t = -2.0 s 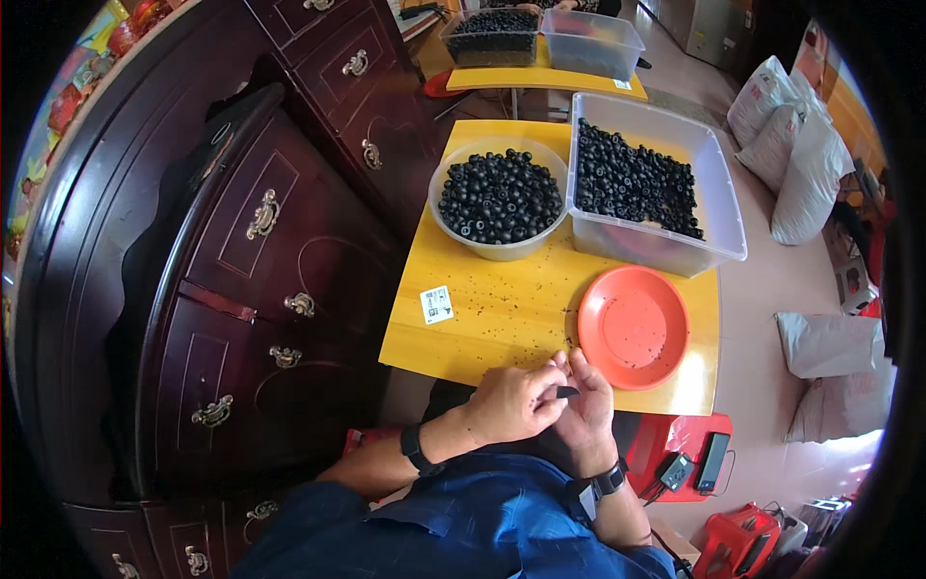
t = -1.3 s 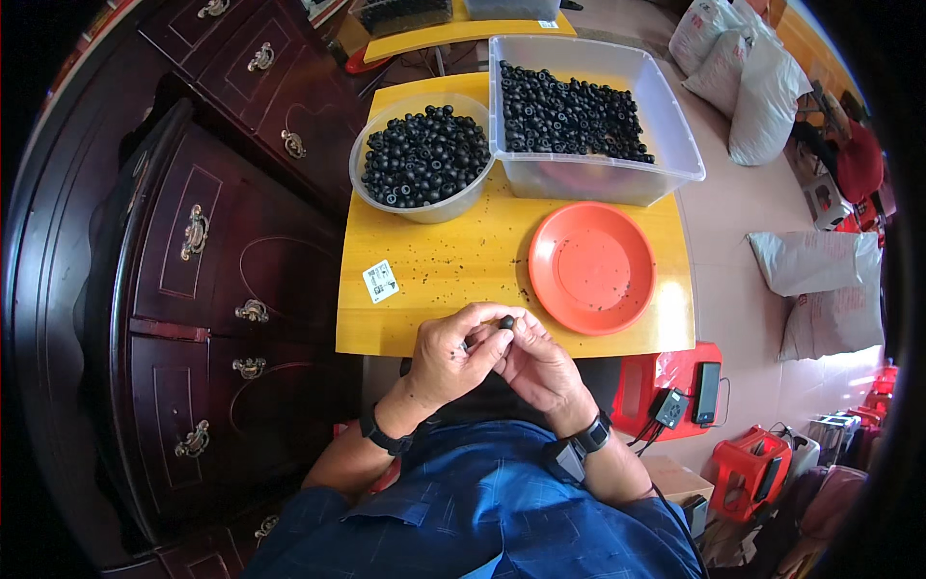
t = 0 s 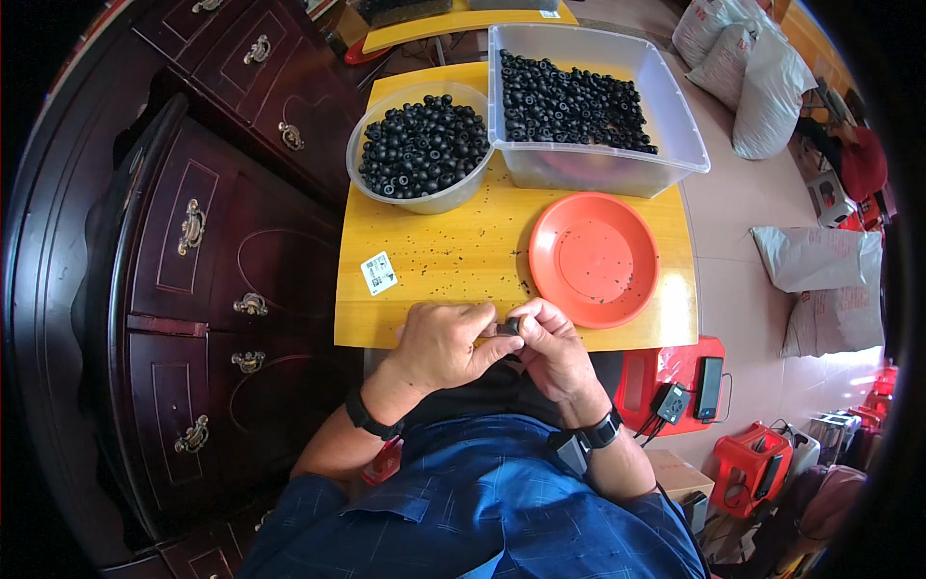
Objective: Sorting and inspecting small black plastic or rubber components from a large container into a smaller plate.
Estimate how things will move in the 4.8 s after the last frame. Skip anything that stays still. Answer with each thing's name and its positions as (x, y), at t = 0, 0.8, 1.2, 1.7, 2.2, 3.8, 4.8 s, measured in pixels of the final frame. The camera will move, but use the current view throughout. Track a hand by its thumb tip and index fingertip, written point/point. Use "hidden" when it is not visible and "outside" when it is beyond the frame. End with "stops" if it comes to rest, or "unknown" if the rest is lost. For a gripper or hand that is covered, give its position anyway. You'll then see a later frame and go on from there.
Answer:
orange plastic plate: (593, 259) (593, 259) (596, 260) (589, 261) (593, 283) (583, 105) (583, 137)
small white-handled knife: (489, 330) (495, 323) (398, 170) (450, 287) (479, 264) (461, 269) (461, 269)
batch of black caps: hidden hidden hidden hidden hidden (604, 142) (606, 162)
left hand: (522, 342)/(483, 333) (519, 330)/(517, 311) (416, 179)/(400, 173) (457, 294)/(454, 280) (473, 279)/(473, 255) (555, 84)/(555, 85) (565, 113)/(567, 117)
right hand: (530, 320)/(517, 315) (536, 313)/(527, 304) (648, 295)/(651, 292) (644, 281)/(651, 278) (646, 292)/(644, 297) (674, 165)/(682, 148) (677, 163)/(682, 145)

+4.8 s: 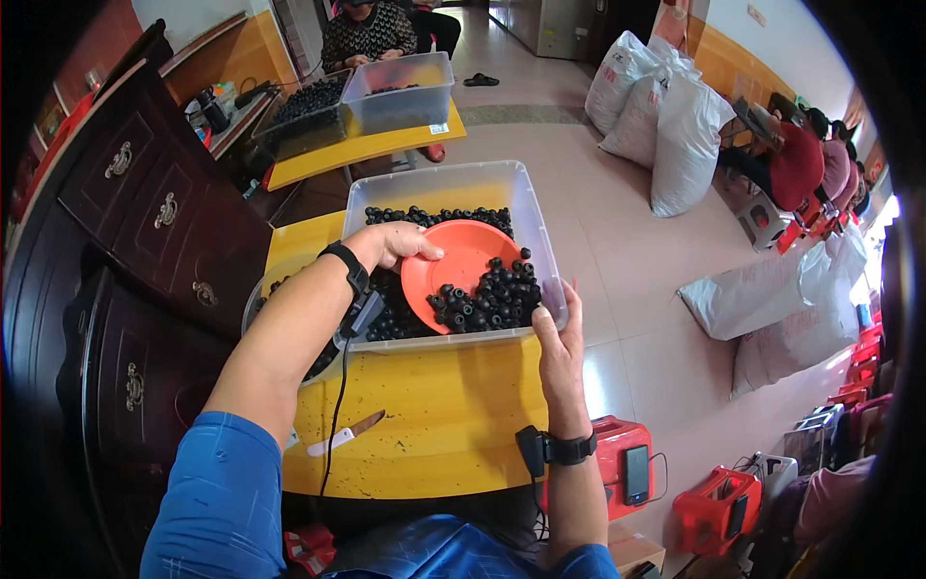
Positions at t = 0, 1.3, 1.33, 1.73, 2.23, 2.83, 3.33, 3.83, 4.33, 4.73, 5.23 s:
orange plastic plate: (463, 275) (458, 237) (455, 236) (418, 249) (414, 452) (416, 424) (423, 417) (428, 415) (430, 418) (438, 420) (399, 443)
batch of black caps: (489, 295) (466, 240) (463, 239) (424, 253) (419, 462) (422, 432) (431, 419) (432, 401) (430, 409) (442, 425) (406, 443)
left hand: (442, 254)/(448, 255) (415, 224)/(425, 222) (412, 224)/(424, 222) (364, 233)/(387, 221) (367, 429)/(388, 410) (374, 420)/(389, 408) (361, 425)/(367, 438) (363, 424)/(367, 441) (364, 429)/(370, 443) (369, 434)/(375, 444) (335, 479)/(329, 466)
right hand: (541, 309)/(553, 279) (557, 296)/(562, 272) (559, 293)/(561, 270) (599, 282)/(568, 274) (556, 426)/(530, 413) (460, 460)/(479, 430) (459, 435)/(472, 409) (422, 426)/(437, 394) (415, 434)/(424, 408) (658, 389)/(648, 384) (549, 349)/(547, 346)

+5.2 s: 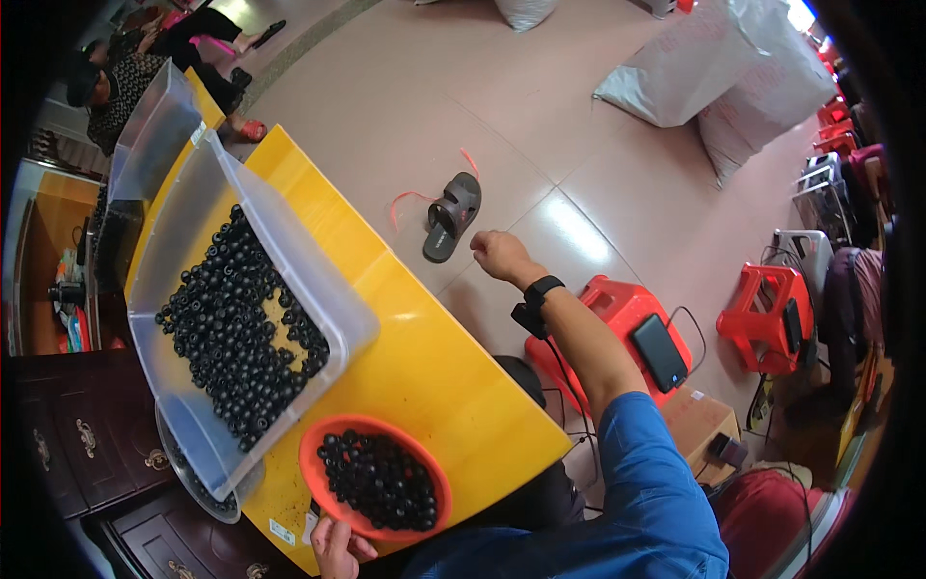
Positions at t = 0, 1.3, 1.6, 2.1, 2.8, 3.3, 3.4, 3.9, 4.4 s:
orange plastic plate: (375, 478) (422, 517) (429, 505) (391, 479) (379, 464) stops
small white-handled knife: (311, 521) (311, 521) (311, 521) (311, 521) (315, 512) (312, 499) (312, 500) (300, 506) (309, 511)
batch of black caps: (378, 479) hidden hidden (395, 479) (372, 456) stops
left hand: (356, 534)/(347, 521) (351, 534)/(348, 527) (353, 511)/(356, 507) (353, 508)/(367, 512) (322, 518)/(310, 513) (319, 503)/(310, 506) (315, 504)/(309, 510) (311, 512)/(298, 505) (319, 516)/(306, 505)
right hand: (479, 253)/(476, 249) (451, 248)/(454, 244) (456, 250)/(454, 252) (488, 250)/(492, 249) (568, 271)/(554, 249) (411, 482)/(400, 463) (401, 487)/(393, 469) (397, 509)/(372, 499) (383, 516)/(366, 493)

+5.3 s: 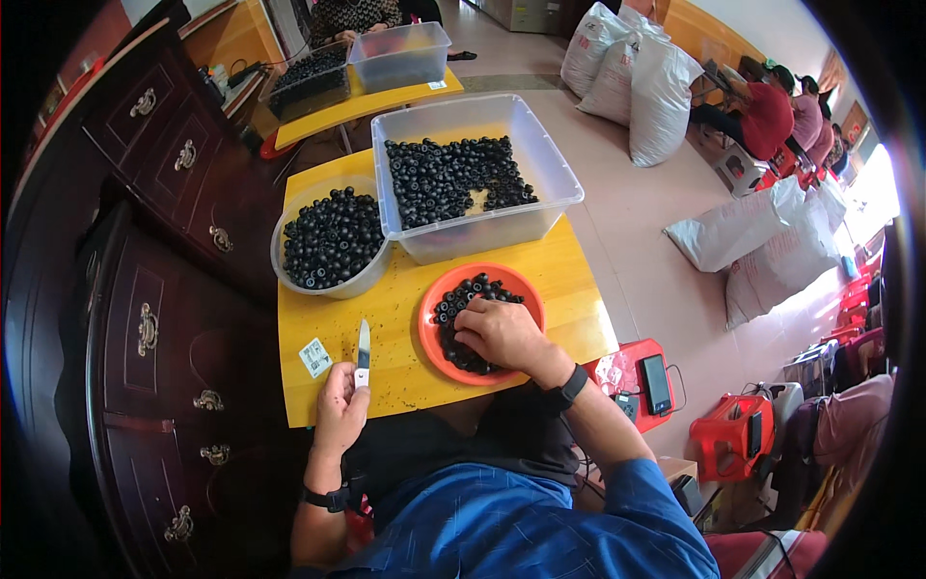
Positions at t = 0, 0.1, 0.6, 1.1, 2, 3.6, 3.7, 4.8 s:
small white-handled knife: (363, 368) (369, 379) (398, 398) (411, 378) (441, 397) (356, 410) (354, 412) (406, 411)
small black cap: hidden hidden hidden hidden hidden (374, 394) (373, 396) (434, 389)
handful of black caps: hidden hidden (496, 346) (489, 356) (475, 411) (405, 403) (405, 404) hidden
left hand: (366, 386)/(364, 372) (369, 394)/(369, 376) (396, 396)/(409, 398) (408, 384)/(421, 383) (460, 396)/(457, 371) (375, 398)/(370, 393) (375, 400)/(370, 394) (435, 397)/(429, 378)
right hand: (461, 341)/(464, 329) (460, 336)/(464, 326) (501, 302)/(483, 306) (492, 322)/(475, 322) (460, 376)/(432, 374) (414, 413)/(412, 397) (411, 413)/(408, 396) (444, 383)/(431, 388)

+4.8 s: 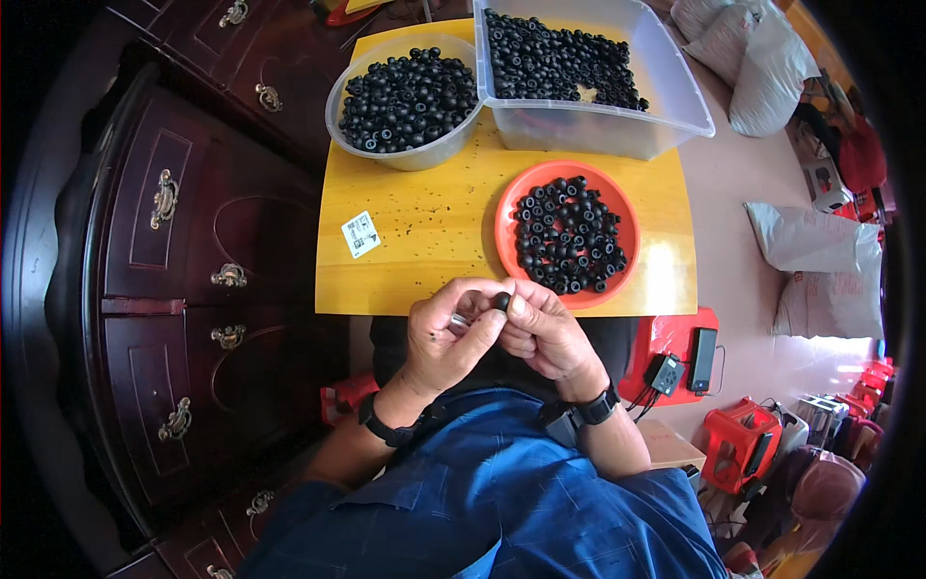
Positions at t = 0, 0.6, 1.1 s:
small white-handled knife: (460, 320) (457, 308) (473, 303)
left hand: (500, 310)/(497, 285) (491, 307)/(473, 295) (496, 305)/(483, 307)

